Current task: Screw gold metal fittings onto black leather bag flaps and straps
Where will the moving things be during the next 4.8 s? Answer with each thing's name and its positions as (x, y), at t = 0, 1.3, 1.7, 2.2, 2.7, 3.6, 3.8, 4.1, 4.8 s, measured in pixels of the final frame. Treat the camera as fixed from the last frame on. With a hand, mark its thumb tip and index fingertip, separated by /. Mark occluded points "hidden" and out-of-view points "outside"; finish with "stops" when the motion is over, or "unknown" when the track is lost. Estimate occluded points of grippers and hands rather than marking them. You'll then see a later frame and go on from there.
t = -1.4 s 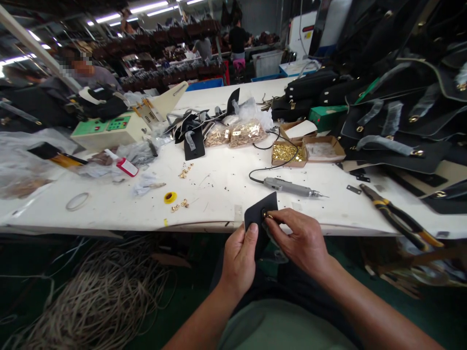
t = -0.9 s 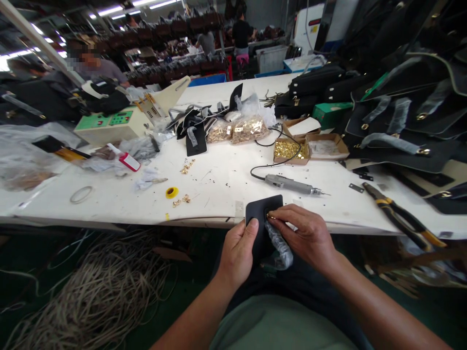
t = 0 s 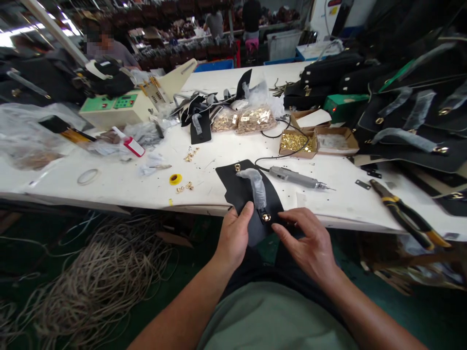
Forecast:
black leather bag flap with wrapped handle and beige backing: (252, 199) (252, 186) (246, 205) (273, 238) (271, 240) (265, 239) (270, 240) stops
left hand: (253, 203)/(258, 205) (254, 216)/(260, 210) unknown
right hand: (276, 224)/(279, 214) (275, 219)/(275, 223) (255, 236)/(268, 194) (281, 221)/(271, 228) (275, 224)/(268, 228) (294, 189)/(297, 184) (281, 177)/(287, 169) (279, 175)/(285, 169) (291, 180)/(292, 172)

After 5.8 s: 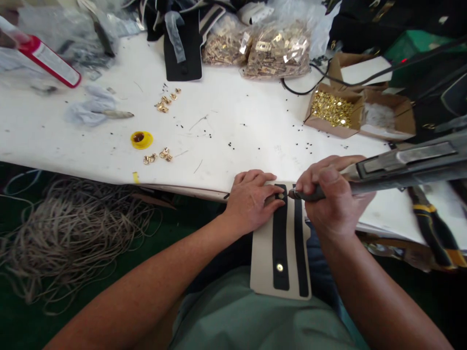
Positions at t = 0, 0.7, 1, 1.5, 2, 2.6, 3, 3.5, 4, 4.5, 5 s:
gray corded electric screwdriver: (394, 167) (377, 167) (374, 153) (370, 152) (370, 145) (381, 152) (335, 125) (309, 163) stops
right hand: (320, 168)/(327, 186) (307, 170)/(316, 182) (302, 166)/(311, 178) (299, 170)/(304, 181) (299, 168)/(301, 177) (312, 172)/(314, 179) (316, 148)/(320, 144) (301, 185)/(297, 178) (284, 199)/(279, 199) (284, 199)/(286, 202) (348, 184)/(347, 186)

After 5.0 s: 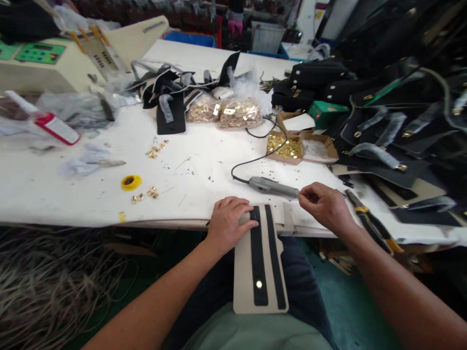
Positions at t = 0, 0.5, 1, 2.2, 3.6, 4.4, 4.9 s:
black leather bag flap with wrapped handle and beige backing: (259, 259) (259, 257) (262, 251) (264, 243) (260, 257) stops
right hand: (301, 198)/(302, 200) (323, 206)/(319, 207) (331, 189)/(329, 190) (320, 145)/(320, 148) (322, 198)/(319, 203) (320, 201)/(317, 204) (322, 202)/(321, 202)

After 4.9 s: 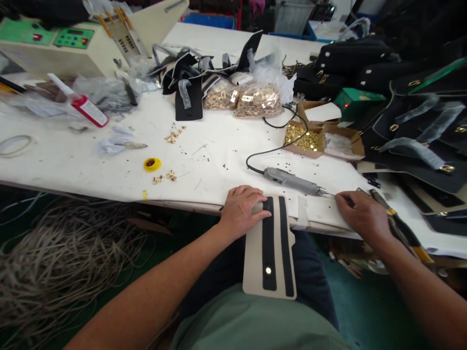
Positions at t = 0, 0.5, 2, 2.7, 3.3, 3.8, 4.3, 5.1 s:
gray corded electric screwdriver: (292, 181) (292, 181) (292, 181) (289, 177) (319, 160) (305, 167) (307, 167) (290, 172)
right hand: (340, 198)/(338, 199) (272, 207)/(272, 211) (270, 204)/(271, 209) (289, 182)/(290, 174) (284, 171)/(289, 184) (272, 177)/(278, 189) (271, 178)/(278, 189) (328, 166)/(270, 170)

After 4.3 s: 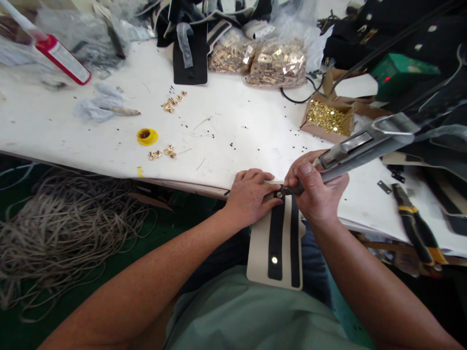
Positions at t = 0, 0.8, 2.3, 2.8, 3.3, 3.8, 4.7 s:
gray corded electric screwdriver: (352, 153) (335, 154) (348, 156) (346, 154) (349, 155) (336, 153) (335, 156)
right hand: (299, 163)/(302, 178) (388, 152)/(295, 153) (289, 172)/(296, 175) (289, 168)/(296, 176) (291, 171)/(295, 178) (286, 168)/(294, 176) (285, 171)/(291, 179)

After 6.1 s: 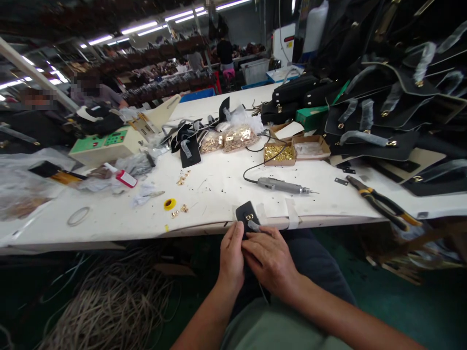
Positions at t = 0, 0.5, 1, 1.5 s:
black leather bag flap with wrapped handle and beige backing: (249, 226) (259, 239) (261, 245) (262, 244)
left hand: (242, 224)/(248, 225) (250, 222)/(257, 220) (253, 224)/(261, 229) (254, 221)/(261, 220)
right hand: (247, 251)/(234, 245) (264, 223)/(257, 218) (265, 231)/(266, 229) (265, 228)/(273, 229)

